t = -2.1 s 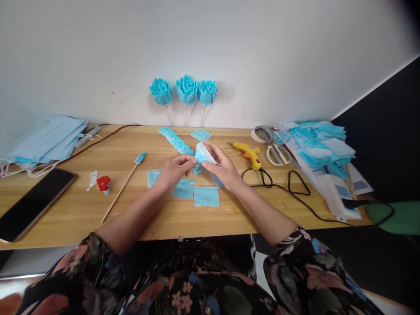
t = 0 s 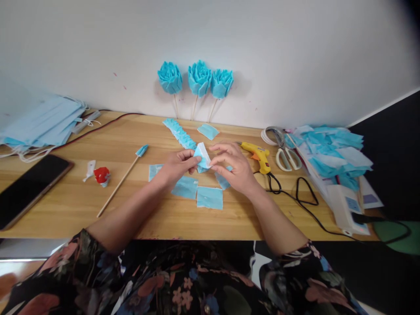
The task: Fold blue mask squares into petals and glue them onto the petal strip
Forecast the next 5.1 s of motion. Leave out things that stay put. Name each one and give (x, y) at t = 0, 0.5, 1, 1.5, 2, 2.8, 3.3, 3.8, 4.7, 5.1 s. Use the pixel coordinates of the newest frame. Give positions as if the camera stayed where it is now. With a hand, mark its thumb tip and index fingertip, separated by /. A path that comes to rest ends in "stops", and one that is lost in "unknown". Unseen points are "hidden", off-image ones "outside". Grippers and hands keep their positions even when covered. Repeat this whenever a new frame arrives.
folded blue mask piece: (203, 157) (202, 156) (202, 156) (205, 160) (212, 174) (208, 169) (208, 172) (205, 171) (204, 170) (202, 166)
left hand: (204, 158)/(197, 165) (203, 158)/(196, 164) (202, 156)/(196, 163) (204, 159)/(198, 164) (210, 175)/(200, 177) (209, 167)/(202, 175) (211, 168)/(205, 175) (207, 163)/(206, 169) (206, 161)/(204, 167) (203, 159)/(201, 166)
right hand: (210, 165)/(209, 167) (213, 164)/(211, 165) (214, 164)/(205, 161) (212, 170)/(204, 162) (213, 158)/(207, 158) (217, 153)/(209, 151) (213, 160)/(208, 148) (213, 163)/(206, 150) (216, 164)/(207, 142) (219, 159)/(215, 139)

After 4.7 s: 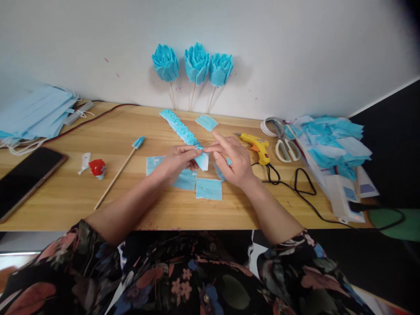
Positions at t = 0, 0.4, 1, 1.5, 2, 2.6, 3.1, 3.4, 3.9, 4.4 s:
folded blue mask piece: (203, 160) (201, 156) (204, 156) (205, 157) (204, 159) (200, 154) (200, 151) (201, 149) stops
left hand: (204, 151)/(203, 158) (202, 149)/(200, 157) (203, 150)/(205, 156) (203, 150)/(206, 153) (203, 150)/(201, 157) (200, 146)/(197, 151) (201, 146)/(197, 150) (203, 145)/(201, 150) (203, 148)/(201, 147) (197, 144)/(196, 143)
right hand: (214, 154)/(205, 131) (218, 148)/(214, 128) (212, 147)/(212, 156) (210, 152)/(212, 156) (208, 155)/(211, 158) (215, 146)/(209, 145) (206, 156)/(199, 158) (205, 156)/(201, 158) (207, 154)/(202, 155) (212, 154)/(204, 150)

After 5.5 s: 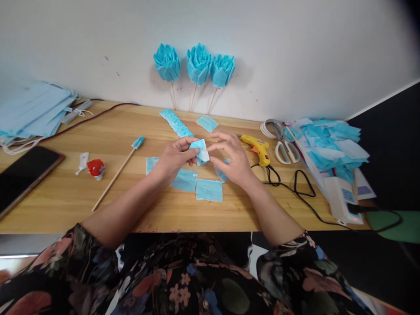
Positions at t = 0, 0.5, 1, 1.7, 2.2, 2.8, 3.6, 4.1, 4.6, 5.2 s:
left hand: (201, 151)/(201, 144) (204, 154)/(204, 147) (202, 150)/(202, 144) (206, 155)/(204, 143) (204, 153)/(204, 141) (207, 154)/(206, 144) stops

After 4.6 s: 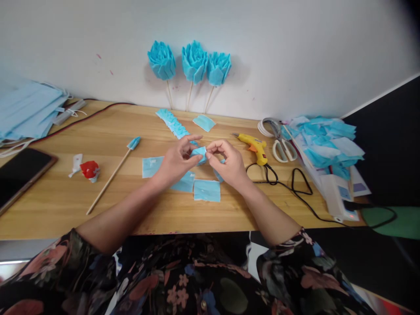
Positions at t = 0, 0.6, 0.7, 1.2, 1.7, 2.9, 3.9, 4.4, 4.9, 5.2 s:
folded blue mask piece: (200, 154) (201, 154) (203, 153) (202, 152) (202, 149) (204, 151) (206, 158) (203, 146) stops
left hand: (203, 156)/(202, 139) (204, 155)/(203, 137) (203, 152)/(202, 136) (202, 156)/(202, 137) (197, 143)/(195, 131) (205, 157)/(200, 160) (204, 161)/(199, 164) (201, 151)/(195, 156) (204, 152)/(198, 157) (202, 152)/(195, 159)
right hand: (207, 154)/(207, 152) (206, 156)/(206, 145) (209, 154)/(209, 143) (209, 153)/(208, 137) (204, 155)/(206, 133) (209, 151)/(204, 138) (208, 151)/(204, 140) (213, 144)/(205, 139) (206, 149)/(214, 156) (215, 142)/(209, 148)

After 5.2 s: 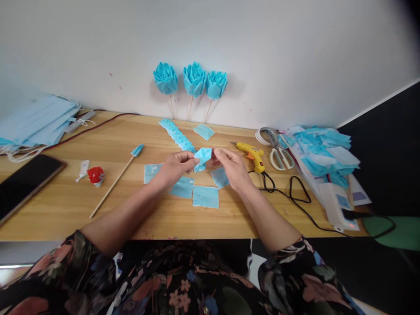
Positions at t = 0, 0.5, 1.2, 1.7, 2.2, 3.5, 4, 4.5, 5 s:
folded blue mask piece: (203, 156) (204, 156) (203, 157) (189, 137) (181, 130) (186, 136) stops
yellow hot glue gun: (251, 152) (251, 152) (251, 152) (251, 152) (255, 142) (218, 147) (219, 146) (224, 142) (232, 138)
left hand: (201, 159)/(194, 166) (198, 158)/(197, 160) (194, 158)/(200, 160) (187, 146)/(182, 150) (181, 138)/(176, 146) (185, 142)/(179, 151) stops
right hand: (213, 150)/(208, 156) (208, 158)/(205, 150) (209, 159)/(207, 159) (268, 145)/(265, 146) (255, 155)/(256, 152) (216, 156)/(215, 166) (216, 155)/(212, 154) (220, 155)/(215, 153) (225, 151)/(226, 137)

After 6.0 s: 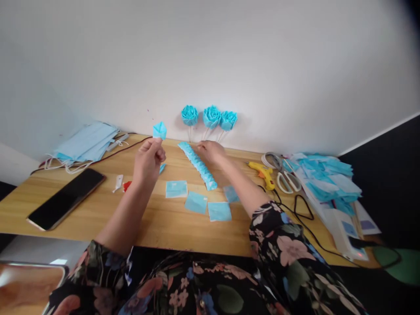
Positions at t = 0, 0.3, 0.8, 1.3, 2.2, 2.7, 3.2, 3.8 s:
folded blue mask piece: (159, 131) (162, 138) (160, 139) (168, 139) (233, 125) (234, 128) (236, 130) (236, 132)
blue petal strip: (199, 165) (199, 165) (199, 166) (219, 156) (245, 160) (247, 170) (248, 168) (247, 165)
left hand: (165, 140)/(159, 147) (165, 145)/(161, 152) (164, 145)/(159, 151) (170, 145)/(165, 152) (230, 131)/(220, 138) (231, 135)/(222, 142) (231, 137)/(224, 143) (233, 139)/(224, 144)
right hand: (199, 147)/(197, 149) (187, 143)/(186, 144) (187, 142)/(187, 143) (231, 132)/(235, 127) (249, 146)/(258, 117) (244, 144)/(258, 107) (246, 140)/(260, 105) (248, 138)/(261, 104)

